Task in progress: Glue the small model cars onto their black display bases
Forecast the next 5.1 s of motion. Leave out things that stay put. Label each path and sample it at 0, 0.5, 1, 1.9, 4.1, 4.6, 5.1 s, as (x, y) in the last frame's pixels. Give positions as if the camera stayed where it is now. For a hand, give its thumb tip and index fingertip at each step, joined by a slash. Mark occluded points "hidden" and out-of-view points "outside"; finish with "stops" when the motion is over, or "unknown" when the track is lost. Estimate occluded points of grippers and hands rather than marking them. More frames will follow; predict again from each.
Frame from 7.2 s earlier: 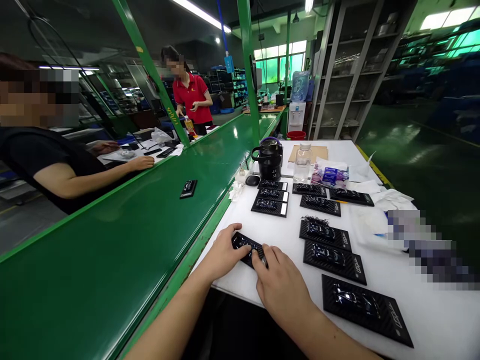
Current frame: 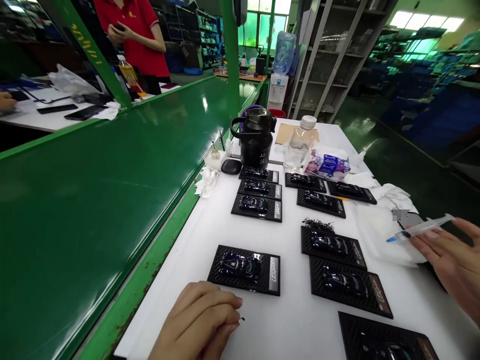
glue syringe with blue tip: hidden hidden (290, 259) (286, 258) hidden hidden (419, 223)
model car on black base: (259, 175) (259, 175) (259, 175) (259, 175) (255, 174) (272, 168) (247, 349)
left hand: (232, 321)/(240, 325) (236, 315)/(243, 327) (236, 316)/(243, 327) (240, 314)/(247, 324) unknown

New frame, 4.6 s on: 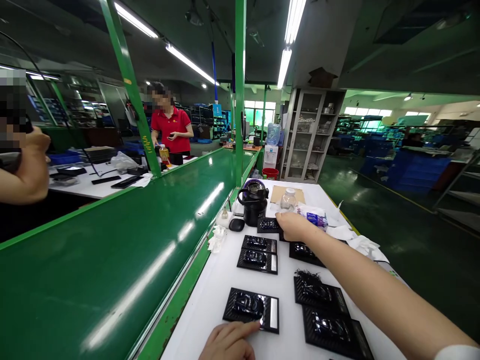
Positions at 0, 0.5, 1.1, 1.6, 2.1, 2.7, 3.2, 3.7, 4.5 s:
model car on black base: (270, 225) outside outside outside stops
right hand: (279, 232)/(278, 223) outside/(274, 354) outside outside outside outside outside outside outside

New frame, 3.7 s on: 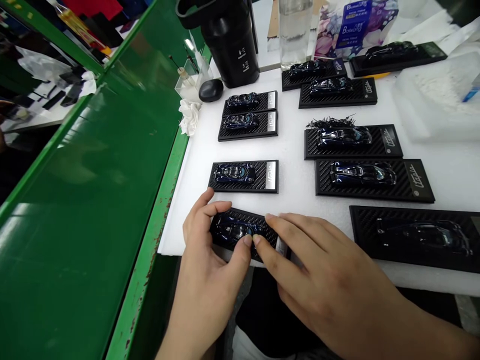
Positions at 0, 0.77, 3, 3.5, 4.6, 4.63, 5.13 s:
model car on black base: hidden hidden (137, 155) (117, 160) hidden hidden hidden
right hand: (280, 266)/(256, 240) (281, 268)/(257, 240) outside outside unknown

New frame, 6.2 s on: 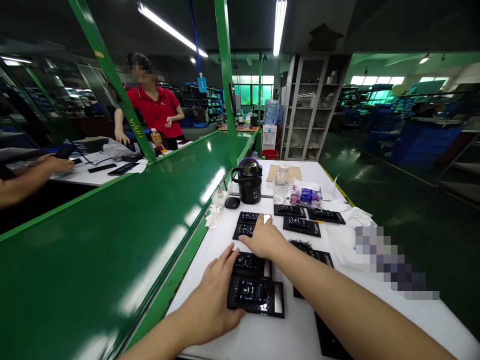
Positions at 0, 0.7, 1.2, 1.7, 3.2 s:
model car on black base: (250, 265) hidden hidden hidden (256, 214)
model car on black base: (255, 296) (243, 293) hidden hidden (254, 227)
model car on black base: (253, 218) (247, 217) (248, 217) (250, 216) (239, 275)
model car on black base: (247, 232) (251, 235) (250, 235) (250, 233) (256, 295)
left hand: (234, 305)/(239, 252) (246, 322)/(238, 258) unknown
right hand: (240, 238)/(261, 216) (232, 226)/(262, 213) (233, 224)/(263, 213) (243, 221)/(260, 215) (218, 309)/(257, 258)

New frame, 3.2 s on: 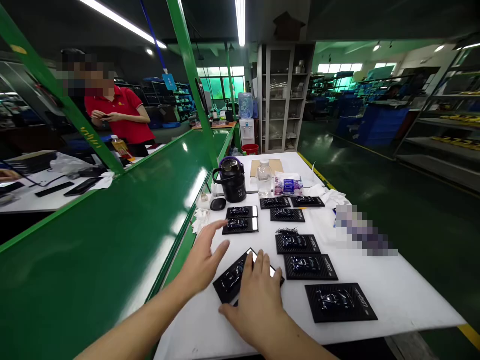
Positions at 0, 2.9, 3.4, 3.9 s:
model car on black base: (234, 275) (241, 267) stops
model car on black base: (253, 289) (237, 298) stops
left hand: (227, 240)/(227, 222) (252, 344)/(259, 325) unknown
right hand: (219, 312)/(250, 254) (272, 343)/(270, 353) (279, 357)/outside (274, 353)/outside

